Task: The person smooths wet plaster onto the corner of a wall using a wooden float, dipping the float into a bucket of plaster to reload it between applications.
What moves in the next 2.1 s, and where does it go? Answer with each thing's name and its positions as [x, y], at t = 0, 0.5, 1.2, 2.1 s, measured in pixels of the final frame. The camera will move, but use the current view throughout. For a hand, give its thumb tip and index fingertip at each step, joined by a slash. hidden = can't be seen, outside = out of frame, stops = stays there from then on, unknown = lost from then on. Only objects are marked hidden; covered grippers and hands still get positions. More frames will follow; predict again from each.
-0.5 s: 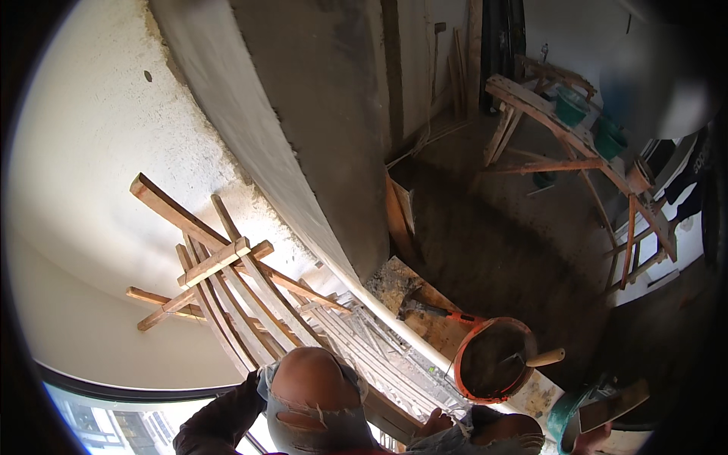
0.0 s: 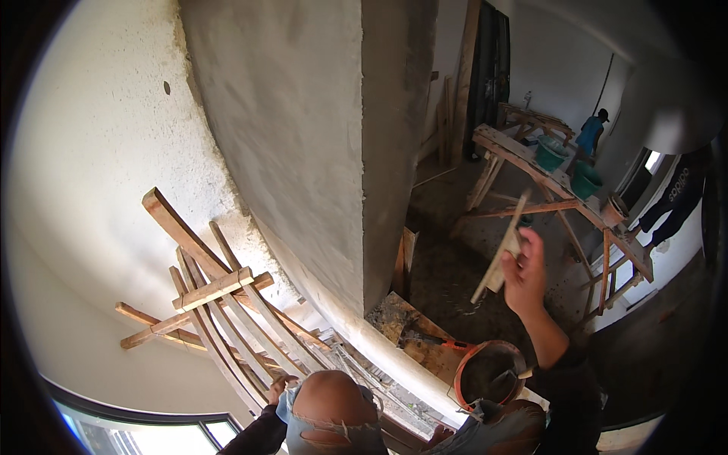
wooden plastering float: [502, 248] [378, 171] [379, 151] [403, 114]
left hand: [296, 389]/[287, 375] [270, 379]/[254, 373] [275, 379]/[258, 374] [277, 378]/[258, 373]
right hand: [506, 253]/[521, 231] [377, 197]/[384, 174] [378, 177]/[389, 151] [402, 127]/[420, 95]

